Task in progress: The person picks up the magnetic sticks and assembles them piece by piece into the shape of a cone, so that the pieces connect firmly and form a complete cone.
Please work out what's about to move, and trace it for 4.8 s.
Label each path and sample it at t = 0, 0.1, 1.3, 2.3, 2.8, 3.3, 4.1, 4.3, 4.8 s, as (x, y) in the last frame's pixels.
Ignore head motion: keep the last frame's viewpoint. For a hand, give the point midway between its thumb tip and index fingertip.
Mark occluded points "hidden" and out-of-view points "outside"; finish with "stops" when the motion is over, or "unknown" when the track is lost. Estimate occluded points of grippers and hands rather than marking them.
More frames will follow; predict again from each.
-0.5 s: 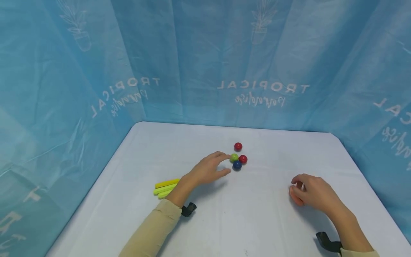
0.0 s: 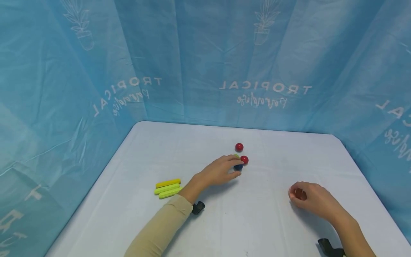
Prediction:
dark blue magnetic ball: (238, 167) (238, 168) (236, 172) (234, 174) (233, 178) (233, 179) (234, 183) stops
curved peach magnetic stick: (292, 195) (292, 195) (281, 193) (273, 192) (269, 193) (263, 194) (253, 196) (251, 196) (246, 197)
left hand: (236, 169) (237, 170) (232, 173) (230, 175) (228, 178) (229, 179) (229, 182) stops
right hand: (285, 194) (284, 196) (277, 195) (270, 195) (265, 196) (259, 197) (250, 198) (248, 198) (244, 198)

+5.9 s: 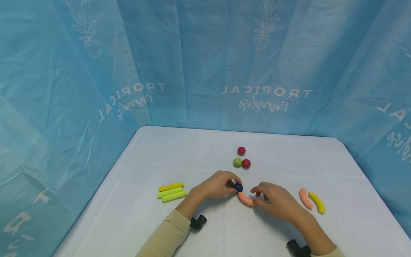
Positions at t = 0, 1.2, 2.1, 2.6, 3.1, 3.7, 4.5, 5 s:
curved peach magnetic stick: (305, 199) (303, 195) (298, 193) (291, 192) (282, 189) (280, 189) (272, 190) (265, 189)
right hand: (247, 197) (294, 198) (289, 192) (284, 191) (279, 189) (275, 194) (267, 192) (261, 191)

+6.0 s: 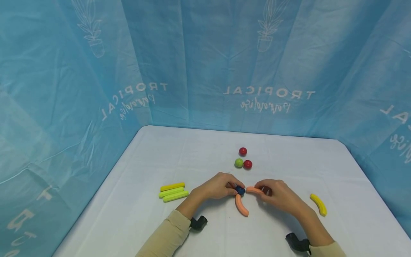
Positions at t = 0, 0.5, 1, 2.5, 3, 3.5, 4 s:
dark blue magnetic ball: (240, 191) (240, 192) (240, 191) (231, 197) (228, 195) stops
curved peach magnetic stick: (241, 207) (240, 207) (240, 207) (237, 209) (234, 207) stops
curved peach magnetic stick: (255, 191) (253, 190) (253, 188) (240, 185) (238, 184) stops
right hand: (250, 192) (249, 190) (249, 188) (236, 185) (242, 174) (245, 163) (244, 169)

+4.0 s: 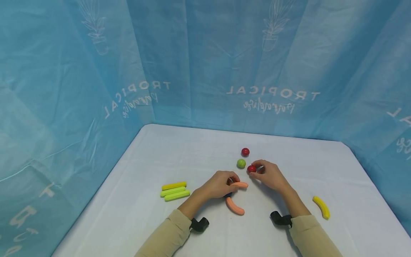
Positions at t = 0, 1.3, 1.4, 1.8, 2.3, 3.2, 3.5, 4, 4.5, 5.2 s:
curved peach magnetic stick: (239, 185) (238, 183) (238, 183) (238, 183) (238, 182) (235, 180) stops
red magnetic ball: (252, 170) (252, 186) (251, 186) (251, 185) (247, 183) (246, 181) (243, 180) stops
left hand: (234, 185) (234, 184) (234, 184) (233, 184) (234, 183) (232, 206) (229, 204) stops
right hand: (246, 170) (246, 186) (246, 186) (245, 186) (242, 183) (241, 182) (239, 180) (242, 165) stops

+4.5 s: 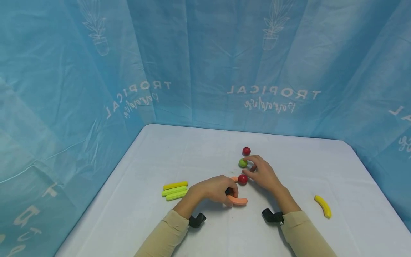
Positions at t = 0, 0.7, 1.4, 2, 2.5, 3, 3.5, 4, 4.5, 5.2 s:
green magnetic ball: (243, 163) (245, 166) (252, 174) (252, 182) (252, 188) (251, 192) (250, 195) (250, 198) stops
left hand: (228, 201) (229, 201) (229, 201) (229, 199) (229, 199) (229, 199) (228, 200) (230, 200) (229, 175) (226, 177)
right hand: (238, 165) (241, 166) (248, 173) (247, 181) (247, 187) (246, 192) (245, 195) (244, 198) (244, 198) (272, 187)

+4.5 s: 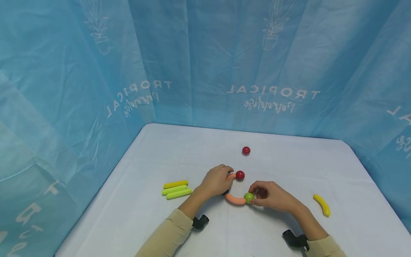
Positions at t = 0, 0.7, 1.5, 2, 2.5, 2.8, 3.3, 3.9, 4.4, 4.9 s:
curved yellow magnetic stick: (323, 204) (323, 204) (323, 204) (322, 203) (313, 196) (306, 192) (292, 189) (277, 185) (267, 183) (259, 183)
right hand: (244, 197) (272, 186) (308, 191) (309, 197) (301, 191) (296, 187) (283, 184) (268, 181) (258, 180) (250, 181)

